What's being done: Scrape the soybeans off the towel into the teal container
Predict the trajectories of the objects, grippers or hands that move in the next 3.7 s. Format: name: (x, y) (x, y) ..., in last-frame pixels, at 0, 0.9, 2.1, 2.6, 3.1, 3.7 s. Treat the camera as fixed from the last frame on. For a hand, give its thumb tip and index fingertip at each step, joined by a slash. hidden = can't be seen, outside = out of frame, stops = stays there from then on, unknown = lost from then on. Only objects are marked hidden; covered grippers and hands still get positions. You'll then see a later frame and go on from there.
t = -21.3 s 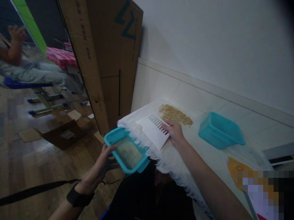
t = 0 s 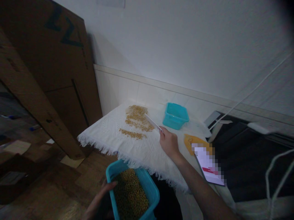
teal container with soybeans: (132, 193) (133, 194) (129, 196) (127, 193) (127, 191) (125, 188)
white slotted plastic scraper: (154, 123) (152, 129) (158, 145) (160, 147) (157, 147) (156, 148)
left hand: (114, 183)/(122, 175) (116, 184)/(118, 174) (115, 178)/(119, 169) (111, 177)/(116, 166) (112, 174)/(114, 167) (110, 172)/(110, 167)
right hand: (161, 132)/(157, 127) (162, 137)/(157, 133) (171, 150)/(166, 145) (172, 152)/(169, 148) (169, 152)/(165, 149) (168, 153)/(164, 150)

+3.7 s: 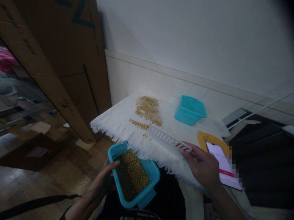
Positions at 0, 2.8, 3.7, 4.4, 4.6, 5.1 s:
teal container with soybeans: (133, 175) hidden (128, 168) stops
white slotted plastic scraper: (169, 141) (167, 143) (159, 135) (166, 128) (163, 131) (168, 139)
right hand: (181, 148)/(177, 144) (178, 152)/(175, 147) (171, 146)/(166, 141) (176, 136)/(173, 132) (176, 139)/(173, 136) (180, 149)/(176, 144)

